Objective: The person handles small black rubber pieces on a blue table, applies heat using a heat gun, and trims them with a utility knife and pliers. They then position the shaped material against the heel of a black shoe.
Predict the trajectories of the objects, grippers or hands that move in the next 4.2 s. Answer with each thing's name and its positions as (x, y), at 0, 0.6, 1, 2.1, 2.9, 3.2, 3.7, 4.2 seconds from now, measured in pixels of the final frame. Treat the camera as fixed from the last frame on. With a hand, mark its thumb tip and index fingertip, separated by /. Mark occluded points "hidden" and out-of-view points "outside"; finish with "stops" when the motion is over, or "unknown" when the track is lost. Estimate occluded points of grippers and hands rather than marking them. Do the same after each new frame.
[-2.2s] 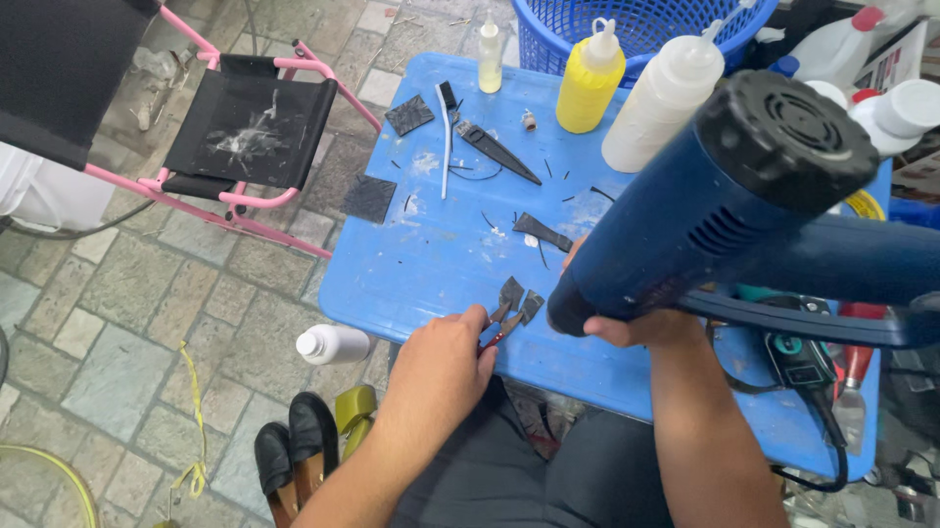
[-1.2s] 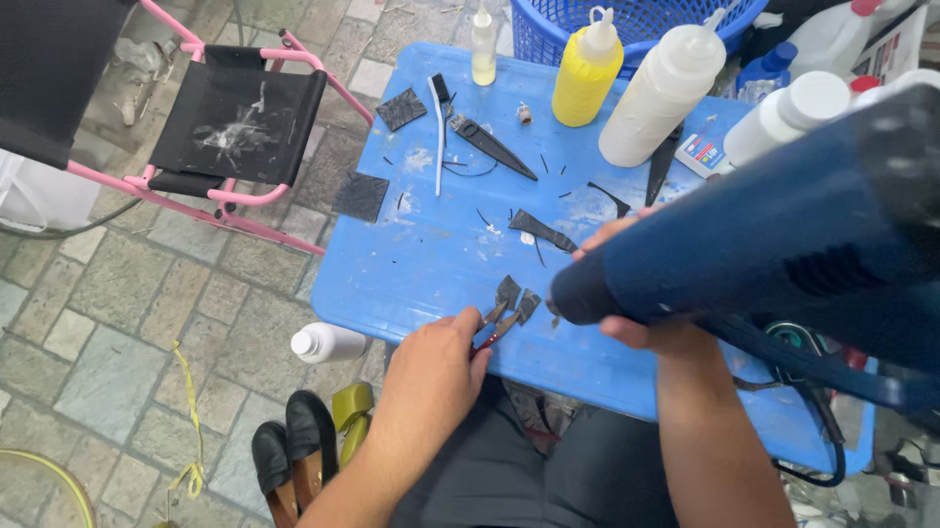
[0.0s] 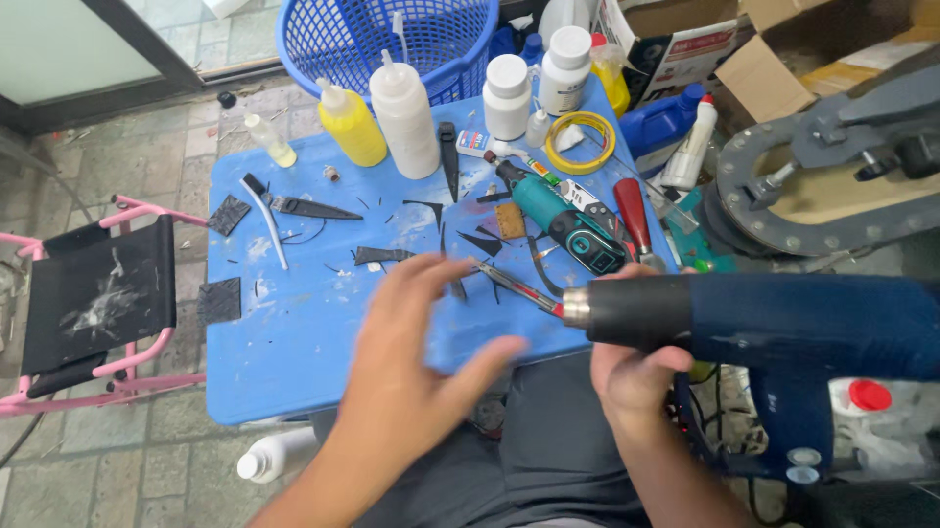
dark blue heat gun: (786, 323) (779, 187) (783, 239) (697, 395) hidden hidden hidden hidden
red-handled thread snips: hidden hidden hidden (356, 329) (340, 336) (330, 337) (302, 317) (297, 321)
small black rubber piece: (404, 325) (404, 325) (404, 325) (404, 325) (411, 328) (417, 330) (441, 305) (463, 314)
small black rubber piece: (370, 318) (370, 318) (370, 318) (370, 318) (370, 318) (370, 318) (370, 318) (389, 315)
left hand: (507, 359)/(457, 278) (774, 269)/(656, 206) (788, 287)/(695, 175) (377, 363)/(353, 334) (388, 368)/(358, 343) (381, 368)/(348, 343) (343, 338)/(321, 322) (404, 339)/(391, 301)
right hand: (688, 370)/(677, 270) (690, 350)/(776, 337) (776, 316)/(823, 289) (655, 388)/(663, 402) (407, 337)/(357, 306) (400, 339)/(385, 318) (430, 295)/(428, 283) (457, 298)/(451, 289)

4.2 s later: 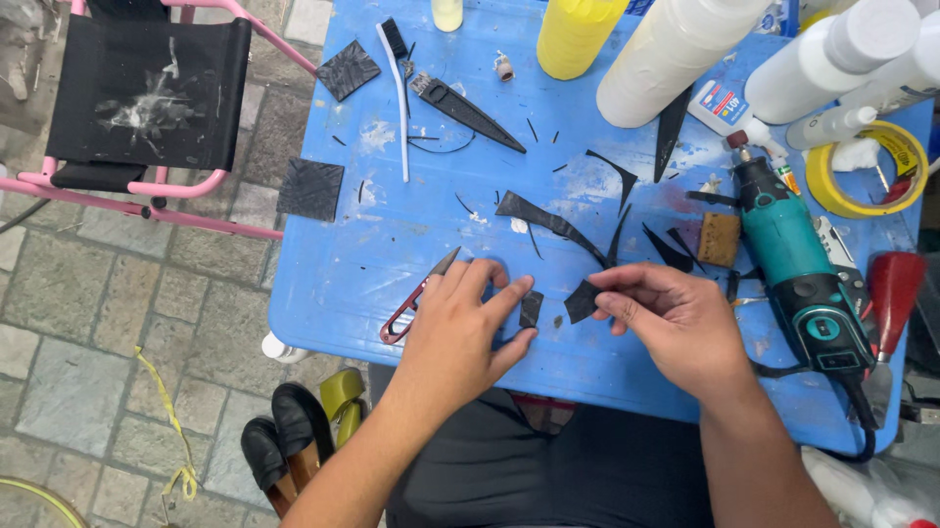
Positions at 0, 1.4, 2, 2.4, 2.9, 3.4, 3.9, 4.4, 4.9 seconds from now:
small black rubber piece: (582, 301) (561, 341) (553, 350) (573, 367) (551, 327) (598, 325) (574, 316) (608, 326) (567, 326)
small black rubber piece: (530, 308) (556, 337) hidden hidden hidden hidden hidden hidden hidden
left hand: (529, 335)/(529, 282) (530, 340)/(537, 336) (551, 368)/(541, 346) (571, 377)/(559, 358) (539, 333)/(537, 321) (512, 331)/(511, 293) (552, 316)/(571, 293) (597, 360)/(597, 332) (561, 328)/(551, 302)
right hand: (604, 298)/(595, 278) (580, 360)/(585, 351) (566, 347)/(570, 331) (566, 348)/(575, 347) (598, 331)/(583, 303) (608, 319)/(601, 314) (583, 318)/(579, 309) (612, 320)/(603, 306) (572, 366)/(565, 326)

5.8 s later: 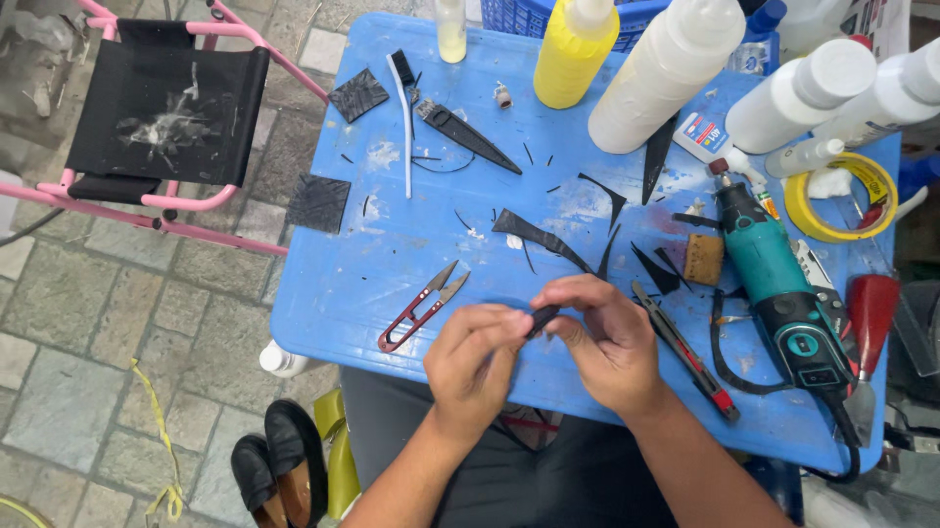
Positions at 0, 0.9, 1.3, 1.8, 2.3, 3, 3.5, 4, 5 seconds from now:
small black rubber piece: (540, 318) (553, 321) (550, 322) (564, 303) (562, 308) (531, 326) (533, 305) (537, 288) (528, 289)
red and grey utility knife: (687, 353) (687, 353) (687, 353) (687, 353) (687, 353) (672, 337) (639, 344) (571, 302) (551, 301)
left hand: (518, 328)/(521, 317) (539, 342)/(528, 309) (547, 336)/(543, 310) (507, 330)/(507, 304) (519, 327)/(516, 325) (527, 334)/(520, 313) (530, 320)/(528, 298) (535, 305)/(536, 281) (530, 298)/(532, 283)
right hand: (549, 326)/(552, 302) (568, 329)/(557, 318) (560, 328)/(560, 325) (585, 309)/(580, 294) (582, 318)/(579, 312) (672, 361)/(687, 330) (628, 362)/(641, 332) (576, 329)/(576, 293) (563, 349)/(568, 301)

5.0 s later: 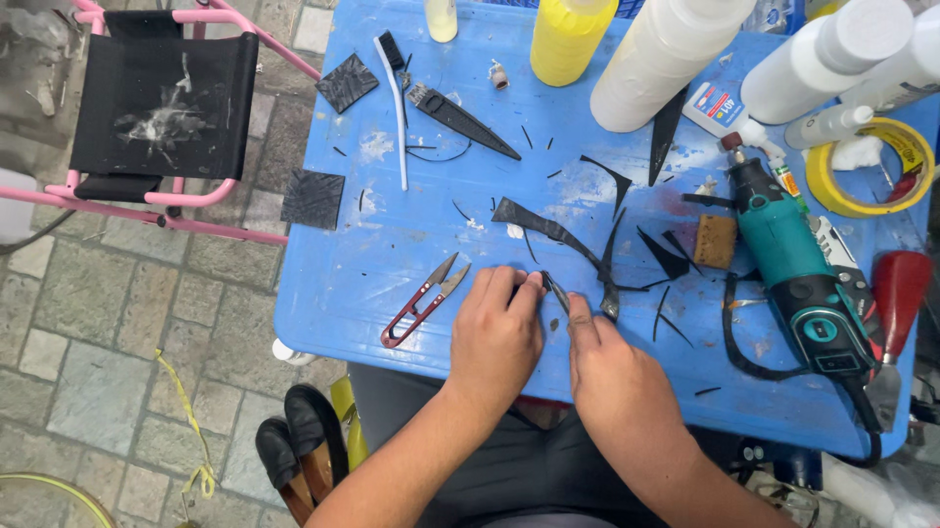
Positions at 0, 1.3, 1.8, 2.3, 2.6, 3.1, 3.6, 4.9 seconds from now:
red and grey utility knife: (560, 295) (599, 316) (596, 308) (566, 292) (555, 286) (544, 280) (551, 282) (577, 302)
left hand: (537, 294)/(538, 277) (528, 281)/(522, 268) (556, 309)/(539, 261) (536, 295)/(526, 276) stops
right hand: (574, 343)/(578, 291) (595, 341)/(602, 307) (590, 334)/(589, 294) (571, 320)/(568, 280) (566, 320)/(563, 279) (574, 322)/(565, 282) (582, 328)/(568, 286) (604, 346)/(587, 296)

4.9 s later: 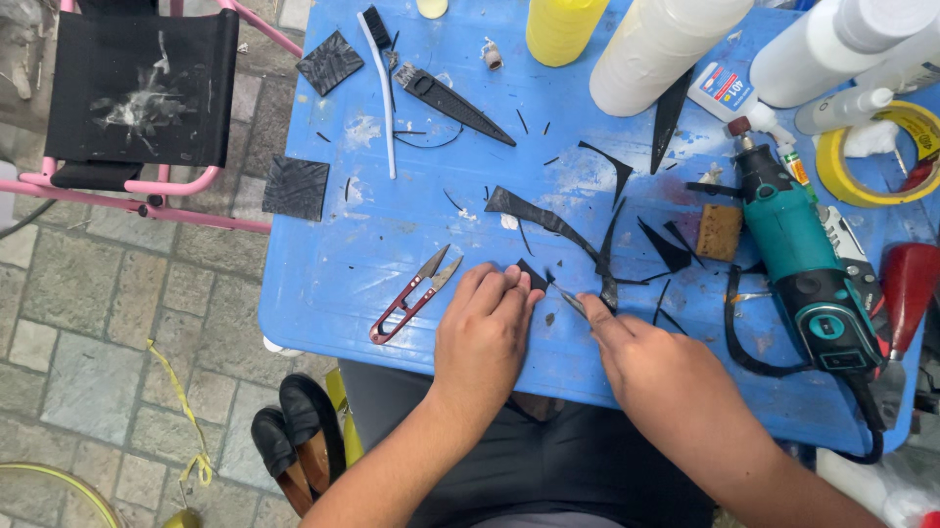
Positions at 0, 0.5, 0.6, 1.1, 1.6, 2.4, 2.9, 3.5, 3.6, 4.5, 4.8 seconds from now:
small black rubber piece: (533, 276) (532, 276) (531, 275) (531, 274) (531, 275) (529, 286) (554, 354) (573, 365) (570, 368) (495, 278) (511, 280)
red and grey utility knife: (574, 304) (576, 299) (572, 299) (570, 300) (569, 300) (590, 321) (611, 325) (620, 339) (618, 340) (587, 309) (560, 309)
left hand: (537, 291)/(524, 277) (536, 290)/(525, 280) (537, 291)/(525, 278) (535, 291)/(525, 276) (534, 290)/(523, 277) (533, 303)/(526, 259) (573, 376)/(547, 340) (555, 365)/(559, 368) (552, 362)/(556, 371) (506, 304)/(492, 289) (509, 301)/(503, 282)
right hand: (602, 346)/(586, 294) (591, 334)/(581, 288) (584, 334)/(575, 287) (584, 331)/(573, 287) (595, 340)/(577, 292) (599, 353)/(587, 303) (577, 353)/(572, 339) (580, 369)/(585, 357) (579, 370)/(584, 358) (582, 336)/(583, 310) (558, 326)/(556, 291)

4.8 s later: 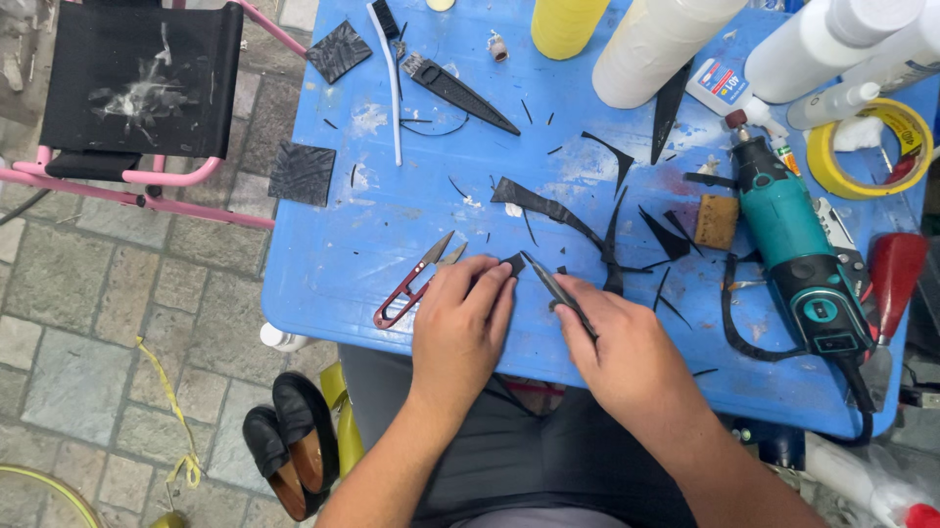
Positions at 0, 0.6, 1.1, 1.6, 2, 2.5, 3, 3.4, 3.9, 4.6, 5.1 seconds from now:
red and grey utility knife: (560, 293) (556, 287) (548, 282) (546, 279) (547, 284) (557, 292) (544, 278) (541, 279) (539, 284) (556, 298) (563, 301)
left hand: (511, 285)/(504, 266) (506, 284)/(508, 264) (510, 281)/(508, 264) (511, 278)/(506, 268) (511, 274)/(502, 272) (513, 275)/(505, 271) (515, 280)/(506, 268) (516, 280)/(507, 268) (516, 275)/(507, 278) (513, 271)/(495, 272) (493, 296)/(497, 268)
right hand: (559, 310)/(556, 276) (565, 311)/(558, 278) (561, 311)/(555, 279) (567, 313)/(555, 276) (566, 322)/(559, 285) (575, 329)/(568, 300) (554, 311)/(551, 274) (552, 313)/(550, 276) (555, 325)/(552, 283) (568, 333)/(565, 294) (564, 323)/(562, 284)

